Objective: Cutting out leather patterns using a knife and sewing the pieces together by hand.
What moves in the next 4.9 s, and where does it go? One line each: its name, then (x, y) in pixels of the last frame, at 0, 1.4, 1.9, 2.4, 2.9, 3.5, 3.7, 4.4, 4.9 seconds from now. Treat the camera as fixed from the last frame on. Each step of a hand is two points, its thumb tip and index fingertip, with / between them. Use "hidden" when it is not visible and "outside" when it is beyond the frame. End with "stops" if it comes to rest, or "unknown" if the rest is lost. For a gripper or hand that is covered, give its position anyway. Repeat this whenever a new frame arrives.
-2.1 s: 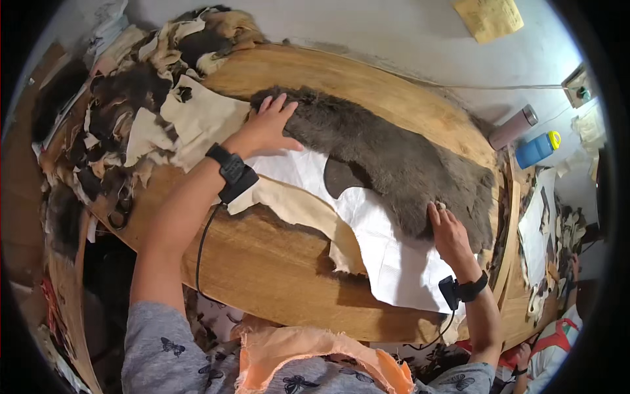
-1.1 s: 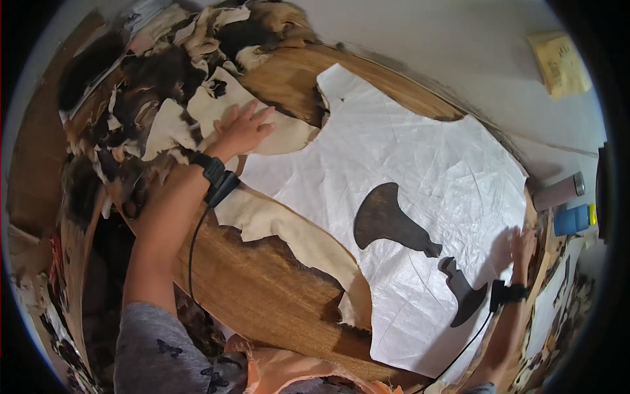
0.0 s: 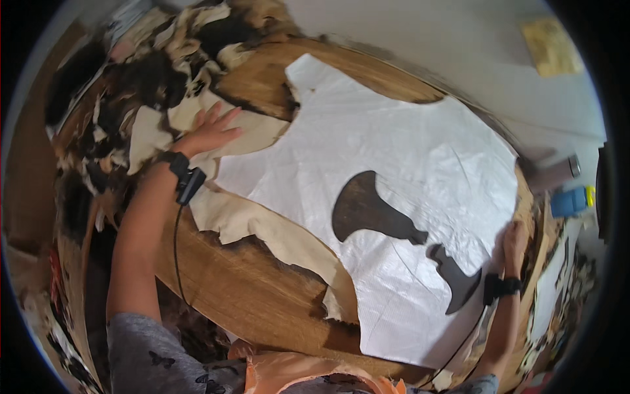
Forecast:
white paper vest pattern with tan back: (389, 187) (389, 187) (389, 187) (389, 187) (386, 200) (391, 203) (390, 202) (398, 198) (398, 198)
large dark axe-shaped weight: (369, 212) (369, 212) (368, 205) (381, 143) (386, 145) stops
small dark axe-shaped weight: (456, 281) (476, 187) (484, 198) stops
left hand: (240, 132)/(236, 111) (359, 322)/(384, 321) (357, 326)/(373, 320) (361, 326)/(376, 319) (285, 126)/(276, 121) (288, 129)/(280, 126) (288, 127)/(279, 124) (256, 135)/(249, 114) (280, 151)/(291, 131)
right hand: (513, 224)/(513, 222) (472, 187)/(485, 184) (385, 233)/(389, 197) (402, 171)/(404, 147) (507, 204)/(509, 207) (510, 205)/(512, 211) (510, 205)/(511, 211) (473, 270)/(482, 248) (417, 305)/(435, 281)

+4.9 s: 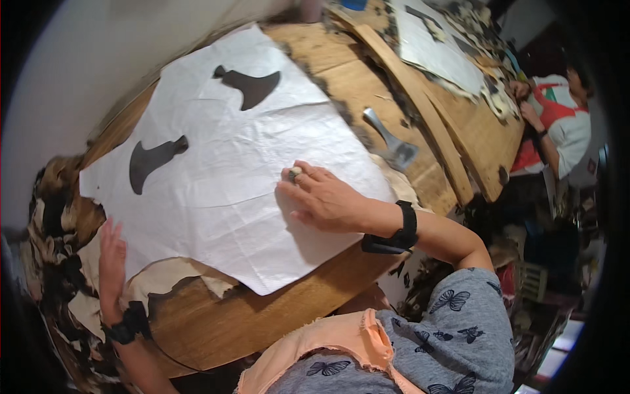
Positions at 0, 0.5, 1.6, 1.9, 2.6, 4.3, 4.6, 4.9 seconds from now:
white paper vest pattern with tan back: (226, 158) (226, 158) (226, 158) (226, 158) (226, 158) (226, 158) (220, 166) (222, 169)
silver fan-bladed leather knife: (390, 141) (390, 141) hidden hidden hidden (391, 130) (413, 116) (422, 98)
cream hide with dark fur underside: (162, 276) (386, 208) (147, 284) stops
left hand: (119, 242)/(115, 223) (271, 137)/(255, 114) (320, 148)/(298, 114) (320, 147)/(296, 115) (317, 156)/(300, 123) (280, 251)/(269, 231) (268, 280)/(262, 266) (240, 284)/(241, 269)
right hand: (295, 213)/(282, 183) (388, 181)/(385, 169) (339, 129)/(343, 119) (330, 127)/(341, 123) (323, 121)/(328, 127) (387, 137)/(387, 128) (407, 92)/(406, 98) (424, 80)/(418, 82)

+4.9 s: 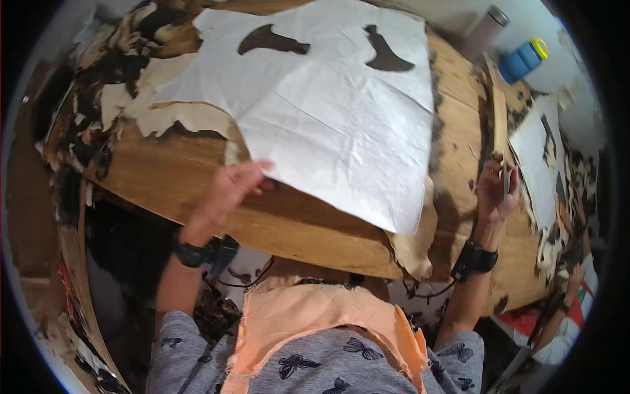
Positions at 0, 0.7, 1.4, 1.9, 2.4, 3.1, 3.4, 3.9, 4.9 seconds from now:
white paper vest pattern with tan back: (320, 98) (330, 84) (323, 112) (325, 105) (345, 71) (337, 73) (334, 76) (364, 69) (360, 65)
silver fan-bladed leather knife: (505, 180) (496, 194) (437, 193) (433, 195) (437, 207) (431, 202) (435, 200) (438, 207) (430, 198)
left hand: (259, 169)/(270, 163) (247, 143)/(255, 117) (260, 192)/(266, 186) (235, 152)/(243, 142) (315, 27)/(297, 1) (313, 98)/(312, 78) (281, 63)/(273, 60) (334, 29)/(333, 23) (396, 219)/(401, 190)
right hand: (517, 171)/(512, 166) (494, 185)/(485, 178) (436, 201)/(440, 193) (429, 203)/(438, 200) (434, 213)/(441, 208) (432, 209)/(435, 206) (436, 209)/(439, 205) (435, 216)/(440, 211) (433, 206)/(435, 203)

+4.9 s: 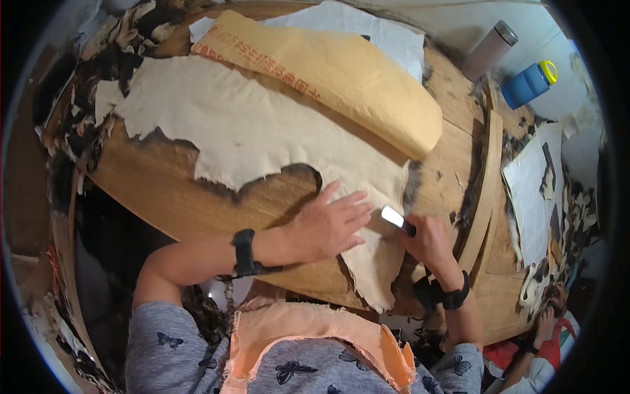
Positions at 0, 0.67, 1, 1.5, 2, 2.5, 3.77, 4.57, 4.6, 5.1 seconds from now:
white paper vest pattern with tan back: (335, 74) (335, 74) (335, 74) (335, 74) (335, 74) (335, 74) (335, 74) (350, 74) (349, 73) (344, 65)
silver fan-bladed leather knife: (402, 223) (436, 201) (406, 194) (401, 202) (406, 215) (354, 157) (288, 97) (290, 117) (290, 117) (268, 98)
cream hide with dark fur underside: (251, 123) (290, 135) (288, 141) (284, 137) (277, 140) (244, 148) (192, 114) (210, 110) (209, 110) (193, 104)
left hand: (358, 244)/(367, 214) (376, 267)/(383, 243) (390, 266)/(389, 251) (380, 245)/(382, 243) (384, 244)/(389, 239) (374, 248)/(391, 245) (286, 195)/(296, 180) (294, 194)/(289, 165) (293, 194)/(289, 164) (303, 199)/(300, 153)
right hand: (404, 232)/(408, 229) (430, 189)/(412, 187) (391, 204)/(380, 203) (385, 209)/(373, 205) (386, 217)/(377, 212) (337, 168)/(327, 165) (274, 111)/(270, 109) (293, 123)/(294, 114) (294, 125)/(295, 117) (272, 104)/(279, 98)

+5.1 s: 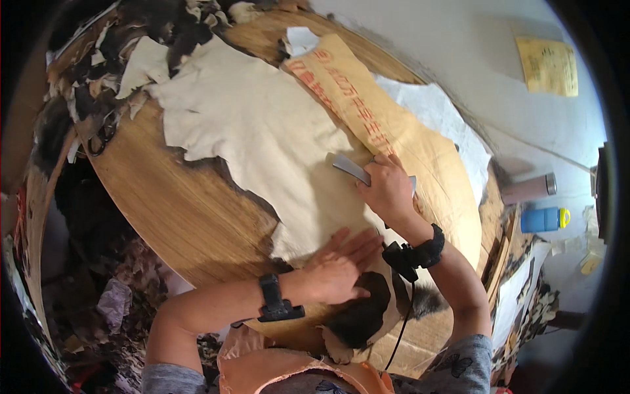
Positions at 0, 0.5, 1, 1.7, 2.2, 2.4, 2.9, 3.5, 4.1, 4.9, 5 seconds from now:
white paper vest pattern with tan back: (404, 138) (405, 122) (404, 143) stops
silver fan-bladed leather knife: (358, 173) (355, 140) (421, 203) (404, 218) (371, 163) (362, 146) (365, 150) (367, 155) (328, 101) (311, 79) (301, 67)
cream hide with dark fur underside: (276, 143) (272, 137) (300, 169) (313, 174) (294, 144) (277, 136) (267, 137) (263, 130) (241, 114) (221, 91) (217, 78)
left hand: (368, 292)/(374, 247) (364, 297)/(380, 250) (364, 293)/(367, 275) (360, 242)/(363, 238) (358, 236)/(371, 225) (352, 248)/(361, 238) (335, 202)/(335, 184) (334, 185)/(337, 182) (323, 167)/(321, 158) (276, 110)/(283, 101) (262, 98)/(276, 88)
right hand: (361, 182)/(369, 178) (359, 148)/(363, 144) (411, 195)/(395, 195) (386, 224)/(380, 222) (350, 171)/(346, 166) (343, 151)/(337, 145) (347, 152)/(337, 149) (347, 162)/(340, 155) (309, 108)/(303, 103) (291, 88)/(289, 85) (281, 78)/(279, 76)

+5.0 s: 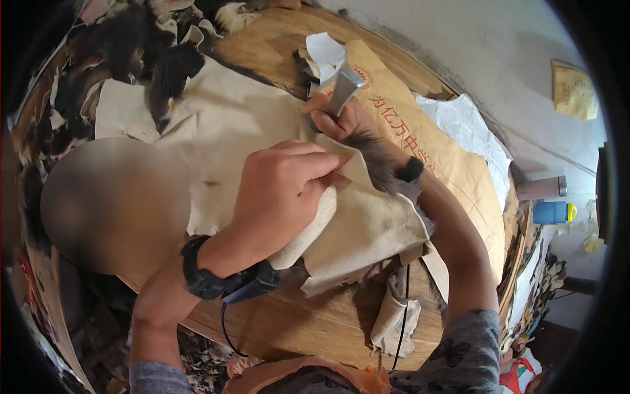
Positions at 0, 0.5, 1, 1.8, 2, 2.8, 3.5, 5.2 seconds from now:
silver fan-bladed leather knife: (337, 98) (309, 74) (294, 69) (351, 61) (344, 201) (487, 318) (449, 323) (435, 313)
cream hide with dark fur underside: (236, 138) (255, 162) (220, 157) (191, 152) (190, 149) (314, 263) (358, 267) (314, 259)
small cream hide offcut: (396, 317) (396, 317) (396, 317) (396, 317) (396, 317) (454, 327) (498, 331) (498, 331)
left hand: (316, 172)/(334, 158) (222, 108)/(246, 79) (155, 69)/(159, 57) (126, 132)/(126, 127) (127, 137)/(125, 126) (371, 305)/(388, 295) (380, 185)/(378, 164) (223, 261)/(238, 219)
right hand: (313, 116)/(308, 111) (290, 99)/(291, 97) (271, 85)/(295, 101) (327, 85)/(328, 88) (336, 224)/(353, 206) (479, 324)/(485, 322) (451, 326)/(457, 322) (425, 318)/(438, 313)

